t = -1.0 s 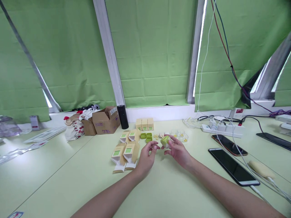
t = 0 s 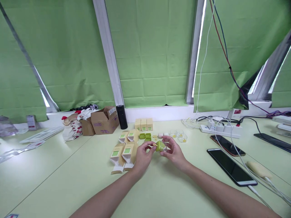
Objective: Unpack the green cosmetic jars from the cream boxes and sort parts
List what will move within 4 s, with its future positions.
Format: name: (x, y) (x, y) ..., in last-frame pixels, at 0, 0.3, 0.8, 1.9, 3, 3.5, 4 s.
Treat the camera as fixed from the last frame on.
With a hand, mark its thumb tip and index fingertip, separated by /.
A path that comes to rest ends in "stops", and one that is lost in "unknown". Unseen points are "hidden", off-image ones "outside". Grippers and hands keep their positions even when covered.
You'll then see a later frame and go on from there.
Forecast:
green square jar lid: (160, 146) (159, 146) (157, 147) (152, 142) (154, 145) stops
clear plastic jar shell: (164, 146) (163, 146) (161, 148) (160, 144) (178, 140) (177, 139) hidden
small cream ring pin: (155, 145) (154, 144) (153, 145) (147, 140) (150, 143) (150, 143) hidden
left hand: (156, 146)/(156, 145) (155, 145)/(155, 145) (154, 146)/(154, 146) (149, 140)/(148, 142) (152, 142)/(150, 145) stops
right hand: (160, 152)/(162, 139) (160, 153)/(161, 140) (161, 156)/(159, 142) (164, 151)/(162, 140) (178, 140)/(176, 140) (179, 140)/(177, 136) (169, 145)/(164, 141)

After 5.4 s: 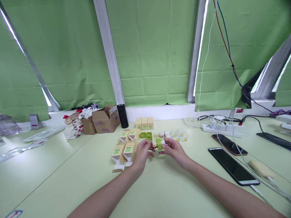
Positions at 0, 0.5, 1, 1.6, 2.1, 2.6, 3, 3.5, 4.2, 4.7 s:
left hand: (152, 141)/(151, 145) (155, 142)/(154, 142) (158, 144)/(158, 141) (159, 147)/(160, 143) (157, 148)/(161, 145) (158, 148)/(161, 145) (158, 147)/(160, 144) (159, 151)/(159, 142) (159, 152)/(159, 143) (159, 147)/(160, 142)
right hand: (163, 145)/(160, 143) (162, 146)/(162, 141) (161, 148)/(161, 141) (162, 151)/(157, 143) (163, 150)/(157, 144) (163, 150)/(158, 144) (163, 149)/(157, 143) (168, 152)/(156, 145) (163, 149)/(160, 143) (163, 150)/(158, 143)

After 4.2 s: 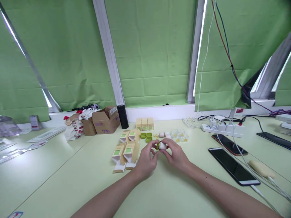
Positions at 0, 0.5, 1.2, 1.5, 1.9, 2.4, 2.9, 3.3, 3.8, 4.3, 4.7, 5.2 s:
white inner pot: (162, 146) (161, 147) (160, 148) (159, 148) (162, 146) (163, 146) (169, 137) (170, 136) (170, 135) (171, 134) (166, 132) (163, 136)
left hand: (159, 152)/(160, 143) (159, 147)/(160, 142) (159, 148)/(161, 145) (159, 148)/(161, 145) (159, 151)/(160, 142) (162, 151)/(161, 143) (161, 150)/(158, 143) (157, 146)/(154, 139) stops
right hand: (163, 150)/(160, 144) (163, 150)/(158, 143) (163, 150)/(158, 144) (164, 150)/(158, 146) (164, 149)/(159, 142) (164, 148)/(161, 144) (170, 137)/(167, 136) (174, 134)/(168, 135) (173, 133)/(168, 132) (167, 137)/(173, 131) (167, 136)/(164, 128) (166, 139)/(161, 136)

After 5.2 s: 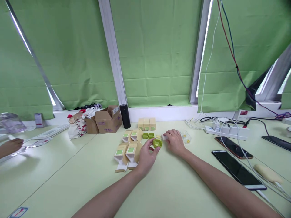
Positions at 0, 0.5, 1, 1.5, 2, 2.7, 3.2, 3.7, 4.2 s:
green square jar lid: (157, 144) (157, 143) (158, 143) (157, 144) (159, 145) (162, 145) (165, 145) stops
left hand: (159, 147)/(156, 140) (159, 147)/(156, 140) (159, 147)/(156, 140) (160, 147)/(156, 140) (163, 149)/(157, 142) (163, 146)/(158, 145) (160, 147)/(158, 144) (161, 147)/(160, 143) (160, 147)/(160, 145)
right hand: (169, 140)/(164, 137) (167, 140)/(163, 138) (168, 140)/(164, 138) (171, 138)/(168, 133) (163, 152)/(162, 141) stops

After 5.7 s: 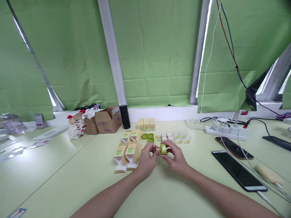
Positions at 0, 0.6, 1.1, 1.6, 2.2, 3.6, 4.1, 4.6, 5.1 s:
left hand: (159, 150)/(158, 151) (160, 149)/(159, 149) (159, 148)/(157, 143) (160, 151)/(158, 141) (160, 153)/(161, 143) (159, 154)/(163, 145) (159, 153)/(162, 144) stops
right hand: (163, 155)/(161, 145) (163, 154)/(161, 144) (164, 147)/(162, 137) (165, 150)/(163, 139) (166, 150)/(161, 147) (168, 148)/(164, 151) stops

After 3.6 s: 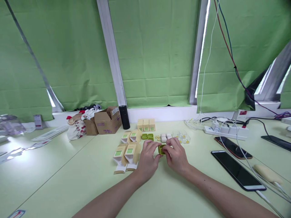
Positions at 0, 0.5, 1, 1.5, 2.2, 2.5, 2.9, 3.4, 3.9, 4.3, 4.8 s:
green square jar lid: (161, 150) (161, 149) (161, 148) (160, 148) (157, 144) (151, 139) (149, 138) (149, 138) (147, 138) (151, 140) (152, 139)
small cream ring pin: hidden hidden hidden hidden (160, 149) (162, 142) (156, 139) (156, 140) (158, 140) stops
left hand: (159, 154)/(162, 145) (158, 153)/(161, 144) (159, 152)/(161, 144) (158, 152)/(160, 144) (155, 149)/(155, 141) (151, 144)/(148, 135) (149, 142)/(145, 135) (149, 142)/(145, 135) (151, 140)/(147, 136) (149, 139)/(151, 143) (151, 139)/(152, 143)
right hand: (167, 148)/(163, 151) (167, 148)/(162, 151) (167, 148)/(163, 151) (167, 148)/(163, 151) (165, 149)/(162, 152) (166, 145)/(163, 146) (160, 138)/(158, 140) (158, 138)/(156, 140) (164, 147)/(161, 148) (161, 155)/(159, 157) (160, 156)/(159, 157)

